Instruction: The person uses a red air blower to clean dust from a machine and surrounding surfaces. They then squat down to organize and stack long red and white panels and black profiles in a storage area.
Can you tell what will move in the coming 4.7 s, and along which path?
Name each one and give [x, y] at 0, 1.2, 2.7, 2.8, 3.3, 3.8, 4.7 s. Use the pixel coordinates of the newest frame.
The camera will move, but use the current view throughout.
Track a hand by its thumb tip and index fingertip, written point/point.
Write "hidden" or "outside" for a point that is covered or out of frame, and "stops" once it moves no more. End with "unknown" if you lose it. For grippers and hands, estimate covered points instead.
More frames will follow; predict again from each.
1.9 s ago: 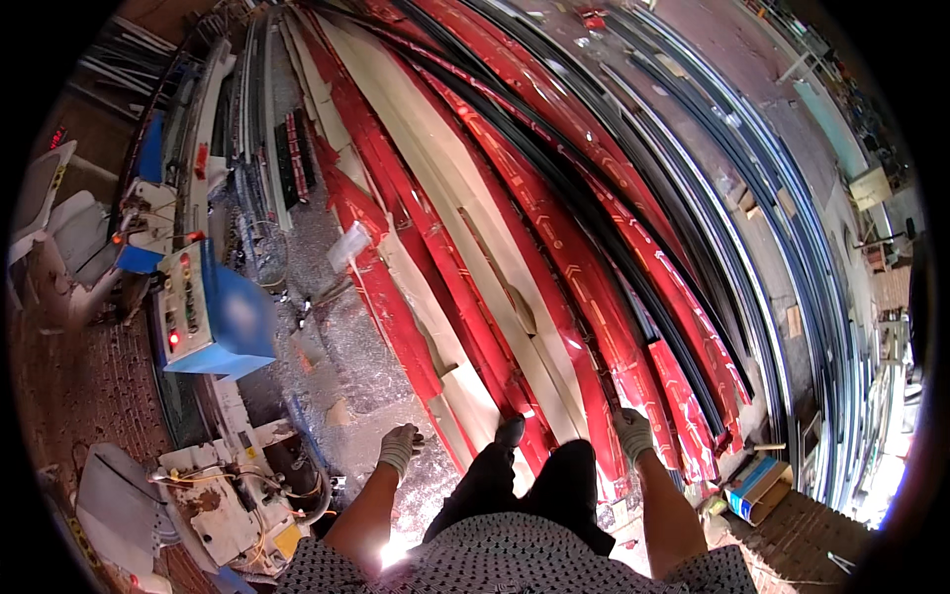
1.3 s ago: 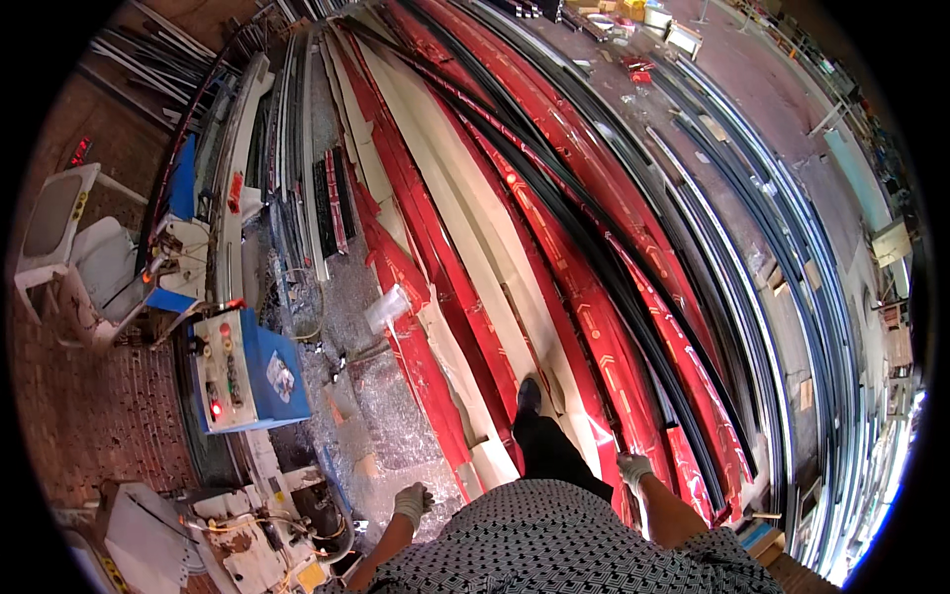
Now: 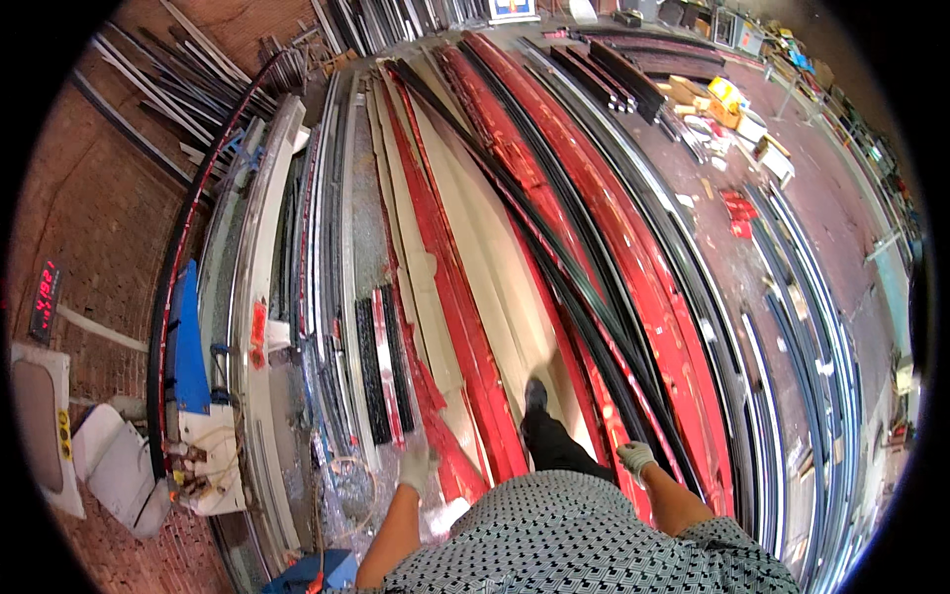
bundle of long black profiles: [534, 245] [534, 245] [534, 245] [534, 245] [534, 245] [432, 119] [433, 122]
left hand: [426, 441]/[433, 447] [356, 179]/[362, 188] [385, 87]/[384, 93] [387, 85]/[385, 92] [412, 100]/[412, 108] [427, 117]/[427, 120] [425, 106]/[433, 110]
right hand: [618, 448]/[617, 453] [506, 200]/[510, 209] [461, 99]/[462, 105] [457, 92]/[459, 98] [449, 108]/[451, 114] [445, 122]/[449, 131] [445, 113]/[447, 122]

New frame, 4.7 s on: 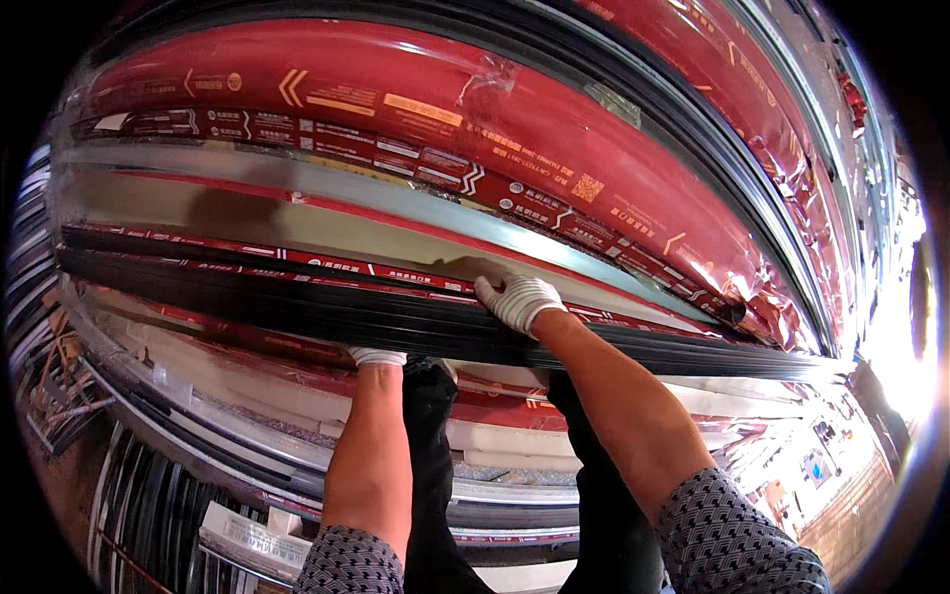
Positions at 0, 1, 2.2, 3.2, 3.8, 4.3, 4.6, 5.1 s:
bundle of long black profiles: [453, 315] [492, 76] [805, 363] stops
left hand: [338, 297]/[364, 268] [361, 82]/[414, 113] [346, 498]/[371, 494] unknown
right hand: [480, 282]/[497, 280] [591, 123]/[620, 98] [544, 460]/[559, 440] [120, 179]/[146, 167] [62, 300]/[76, 277] [131, 478]/[128, 467] [133, 457]/[130, 436] [207, 533]/[203, 521]

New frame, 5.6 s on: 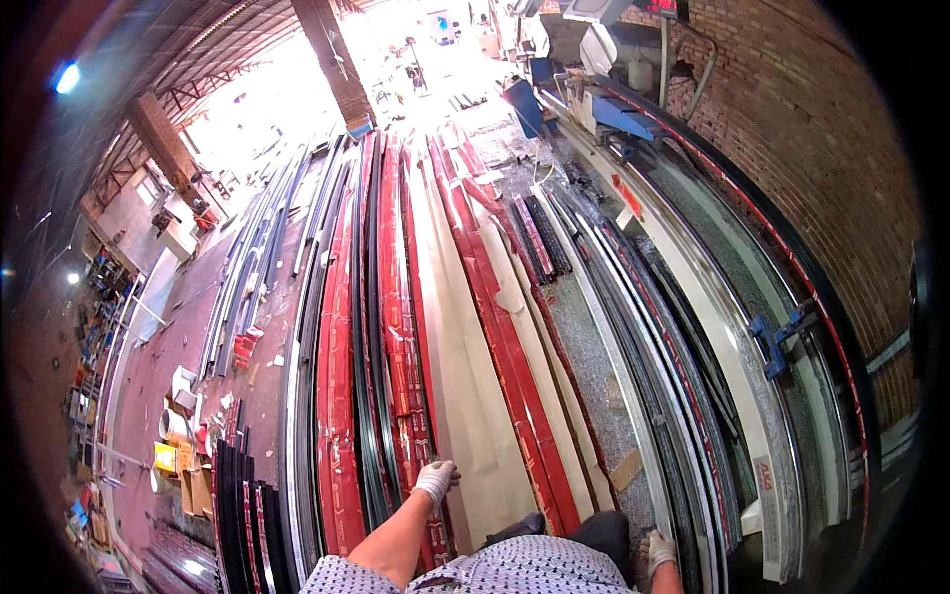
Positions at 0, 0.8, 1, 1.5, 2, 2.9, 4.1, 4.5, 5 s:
red printed wrapping panel: [508, 364] [508, 364] [508, 364] [508, 364] [508, 364] [498, 360] [489, 344] [473, 334] [488, 331]
left hand: [454, 464]/[458, 469] [516, 406]/[521, 413] [524, 359]/[529, 366] [515, 323]/[522, 328] [531, 324]/[541, 329] [514, 365]/[501, 374] [508, 375]/[507, 378] [485, 373]/[482, 379] [513, 372]/[512, 376]
right hand: [653, 530]/[648, 535] [684, 343]/[683, 350] [661, 284]/[660, 292] [628, 265]/[631, 272] [553, 229]/[559, 235] [492, 306]/[480, 307] [483, 299]/[480, 300] [464, 296]/[461, 296] [487, 302]/[485, 301]

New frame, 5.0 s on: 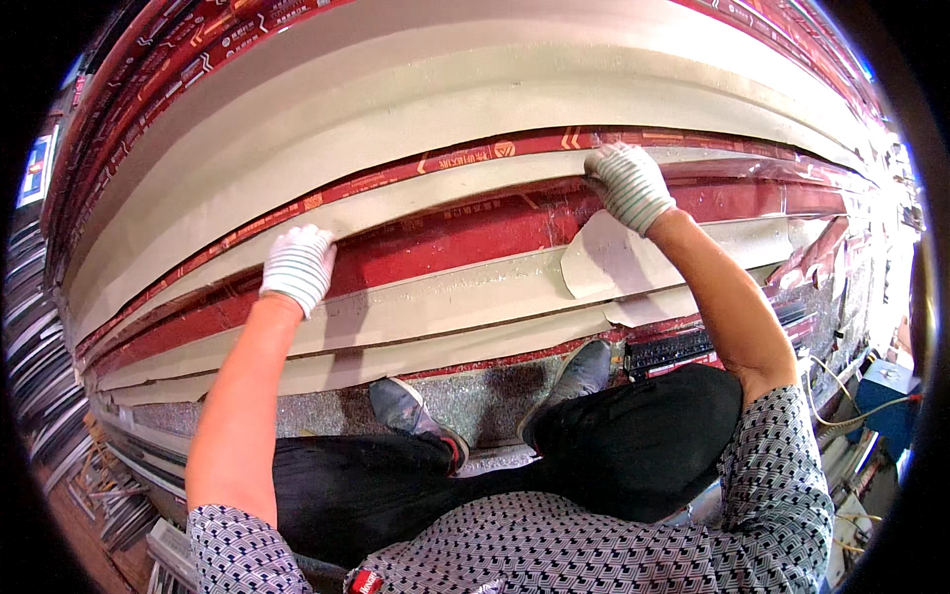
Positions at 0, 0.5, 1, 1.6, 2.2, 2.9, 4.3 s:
wide beige wrapping panel: [445, 82] [445, 82] [427, 55] [259, 99] stops
red printed wrapping panel: [453, 166] [452, 165] [452, 165] [452, 165] [452, 165] [450, 176] [415, 71]
red and white wrapping panel: [460, 241] [460, 241] [460, 241] [460, 241] [460, 241] [455, 208] [426, 88]
left hand: [331, 247]/[324, 242] [365, 253]/[355, 245] [370, 259]/[362, 232] [453, 348]/[441, 309] [434, 315]/[420, 285] [407, 294]/[386, 270] [385, 245]/[381, 200]
right hand: [594, 176]/[598, 170] [556, 135]/[563, 113] [559, 85]/[546, 78] [546, 218]/[538, 195] [564, 238]/[546, 199] [571, 179]/[554, 169] [556, 76]/[540, 68]

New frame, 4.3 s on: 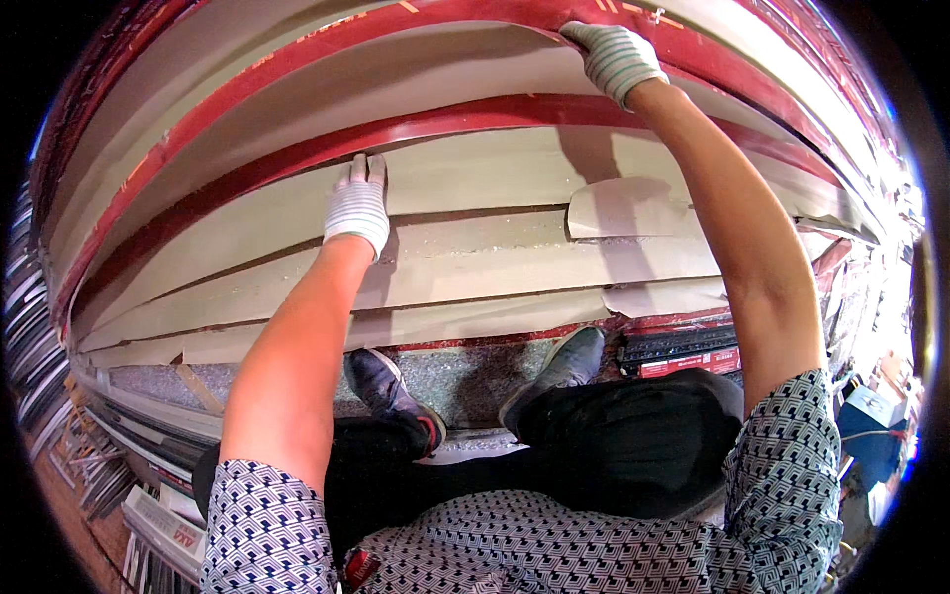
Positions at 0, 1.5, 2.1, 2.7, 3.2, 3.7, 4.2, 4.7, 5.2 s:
red printed wrapping panel: [430, 7] [270, 78] [254, 105] [256, 91] [326, 79] [344, 28] [410, 92] stops
red and white wrapping panel: [438, 33] [280, 108] [257, 125] [263, 118] [326, 108] [356, 76] [410, 125] stops
red printed wrapping panel: [460, 119] [297, 137] [286, 150] [291, 144] [354, 151] [368, 132] [425, 196] [445, 231] [431, 226]
left hand: [372, 203]/[373, 153] [327, 122]/[337, 128] [310, 136]/[321, 139] [320, 125]/[333, 130] [313, 159]/[328, 169] [353, 152]/[354, 158] [247, 250]/[291, 198] [322, 276]/[334, 294] [326, 272]/[336, 289]
right hand: [583, 41]/[566, 31] [602, 45]/[594, 39] [626, 63]/[614, 54] [614, 43]/[608, 34] [622, 62]/[611, 51] [606, 16]/[600, 10] [605, 220]/[586, 200] [581, 274]/[576, 244] [555, 151]/[551, 136]

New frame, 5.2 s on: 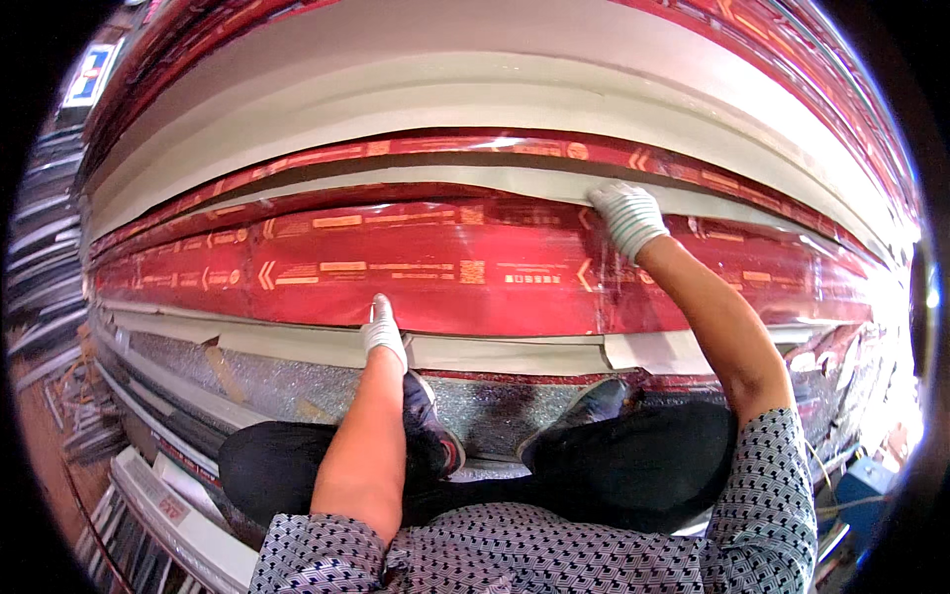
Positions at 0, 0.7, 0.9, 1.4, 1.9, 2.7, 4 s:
wide beige wrapping panel: [482, 74] [482, 74] [482, 74] [482, 74] [482, 74] [482, 74] [583, 87]
red printed wrapping panel: [482, 146] [482, 146] [482, 146] [482, 146] [423, 201] [379, 202] [517, 238]
red and white wrapping panel: [482, 178] [448, 217] [456, 213] [473, 311] [412, 291] [427, 309] [515, 322]
red printed wrapping panel: [482, 267] [460, 298] [460, 298] hidden hidden hidden hidden
left hand: [378, 293]/[381, 311] [312, 234]/[314, 230] [284, 233]/[289, 229] [355, 305]/[358, 318] [329, 317]/[338, 327] [401, 372]/[401, 377] [460, 292]/[433, 297]
right hand: [601, 215]/[598, 201] [633, 242]/[623, 226] [655, 266]/[638, 243] [581, 318]/[575, 280] [618, 236]/[607, 208] [659, 238]/[653, 217] [633, 149]/[633, 131]

